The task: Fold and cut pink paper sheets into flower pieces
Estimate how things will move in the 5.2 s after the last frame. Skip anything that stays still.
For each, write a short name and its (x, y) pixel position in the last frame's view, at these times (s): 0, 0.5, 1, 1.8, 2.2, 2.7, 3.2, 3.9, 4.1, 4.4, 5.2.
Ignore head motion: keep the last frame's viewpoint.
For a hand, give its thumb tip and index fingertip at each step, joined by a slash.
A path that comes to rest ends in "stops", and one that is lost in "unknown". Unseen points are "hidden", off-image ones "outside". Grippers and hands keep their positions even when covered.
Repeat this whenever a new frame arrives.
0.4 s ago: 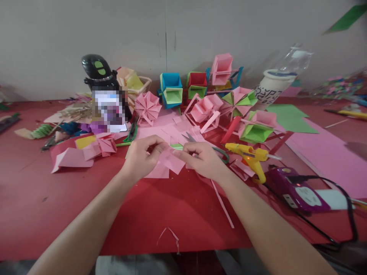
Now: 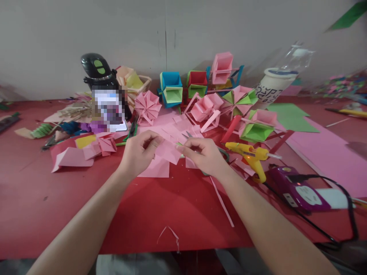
creased pink paper sheet: (169, 148) (174, 154) (174, 158) (172, 149) (173, 144) (174, 143) (178, 139) (176, 143) (177, 149) (177, 152) (175, 149)
left hand: (161, 138)/(160, 144) (170, 148)/(168, 155) (174, 152)/(172, 159) (173, 146)/(170, 140) (174, 152)/(170, 133) (169, 151)/(168, 130) (165, 146)/(165, 135) (165, 149)/(166, 137) (173, 153)/(171, 146) (173, 157)/(169, 139) (170, 148)/(171, 144)
right hand: (177, 147)/(185, 156) (181, 143)/(185, 152) (177, 149)/(179, 154) (170, 162)/(171, 142) (172, 157)/(177, 141) (182, 139)/(181, 145) (180, 141)/(186, 147) (185, 136)/(186, 143) (184, 138)/(186, 143) (183, 141)/(185, 133) (186, 140)/(187, 141)

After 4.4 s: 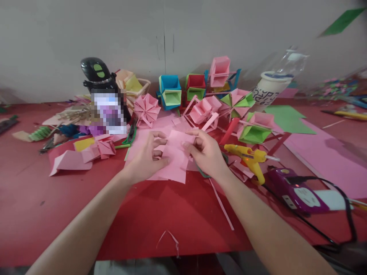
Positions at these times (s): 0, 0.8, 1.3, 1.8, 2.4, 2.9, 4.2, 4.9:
creased pink paper sheet: (176, 154) (174, 151) (172, 148) (172, 148) (171, 143) (171, 146) (171, 146) (174, 152)
left hand: (172, 159)/(168, 142) (169, 151)/(170, 146) (168, 150)/(164, 142) (169, 142)/(167, 141) (163, 137)/(161, 135) (162, 136)/(164, 135) (162, 136)/(155, 153) (174, 153)/(171, 151)
right hand: (182, 144)/(184, 136) (185, 142)/(186, 144) (177, 148)/(178, 152) (174, 154)/(177, 157) (176, 149)/(184, 145) (178, 146)/(185, 145) (176, 148)/(184, 152) (178, 147)/(179, 142)

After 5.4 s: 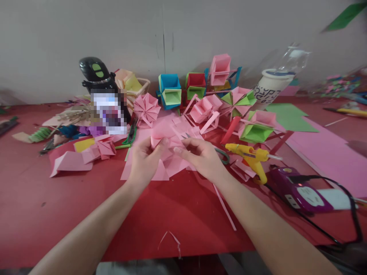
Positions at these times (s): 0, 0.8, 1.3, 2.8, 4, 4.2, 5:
creased pink paper sheet: (169, 150) (174, 154) (179, 148) (180, 158) (174, 143) (176, 143) (175, 149)
left hand: (167, 141)/(167, 146) (168, 150)/(169, 151) (171, 147)/(169, 147) (177, 151)/(180, 152) (166, 142)/(174, 141) (162, 141)/(172, 138) (165, 148)/(170, 138)
right hand: (173, 150)/(176, 150) (184, 146)/(182, 137) (175, 151)/(177, 141) (179, 150)/(172, 152) (184, 147)/(179, 144) (182, 142)/(184, 144) (178, 149)/(183, 155)

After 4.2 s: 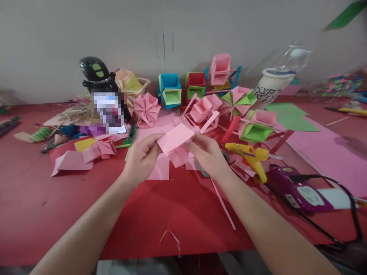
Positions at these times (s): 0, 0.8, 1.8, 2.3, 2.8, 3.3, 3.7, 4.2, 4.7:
creased pink paper sheet: (175, 142) (174, 149) (178, 154) (177, 155) (171, 151) (170, 152) (174, 144) (175, 148) (174, 142)
left hand: (161, 141)/(171, 137) (164, 147)/(170, 138) (168, 152)/(175, 143) (170, 155)/(174, 154) (160, 152)/(166, 152) (168, 147)/(167, 147) (158, 145)/(159, 128) (160, 146)/(172, 145) (168, 145)/(166, 150)
right hand: (182, 141)/(183, 144) (177, 148)/(183, 154) (175, 154)/(176, 154) (175, 155)/(175, 155) (175, 151)/(184, 159) (176, 149)/(185, 158) (183, 142)/(190, 147) (181, 142)/(188, 150) (183, 138)/(182, 138)

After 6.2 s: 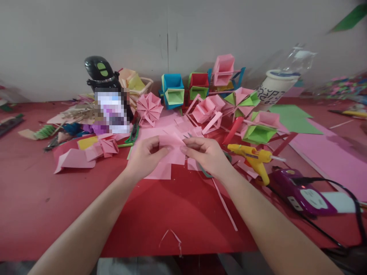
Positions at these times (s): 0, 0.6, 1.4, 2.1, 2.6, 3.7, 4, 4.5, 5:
creased pink paper sheet: (173, 149) (173, 149) (176, 151) (176, 156) (176, 157) (177, 158) (177, 159) stops
left hand: (172, 148)/(174, 146) (163, 137)/(173, 139) (171, 148)/(171, 140) (177, 153)/(178, 144) (173, 150)/(178, 145) (171, 155)/(180, 147) stops
right hand: (179, 151)/(179, 144) (185, 147)/(179, 141) (176, 150)/(178, 152) (180, 147)/(181, 151) (180, 146)/(181, 150) (179, 148)/(181, 146) (179, 149)/(181, 147) (179, 149)/(178, 148) (177, 153)/(179, 149)

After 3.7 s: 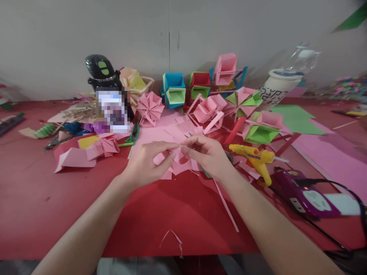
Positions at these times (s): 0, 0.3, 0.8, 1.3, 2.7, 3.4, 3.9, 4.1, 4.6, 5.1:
left hand: (173, 155)/(181, 147) (172, 152)/(181, 147) (171, 153)/(181, 149) (171, 154)/(179, 152) (174, 151)/(177, 148) (175, 157)/(180, 151) (179, 162)/(180, 153) (179, 162)/(179, 153) (174, 156)/(172, 149) (173, 156)/(173, 150)
right hand: (181, 148)/(183, 146) (180, 149)/(182, 147) (180, 149)/(180, 148) (178, 153)/(180, 149) (177, 154)/(180, 155) (175, 160)/(179, 158) (174, 160)/(181, 159) (175, 158)/(181, 155) (181, 147)/(181, 146) (183, 143)/(184, 150)

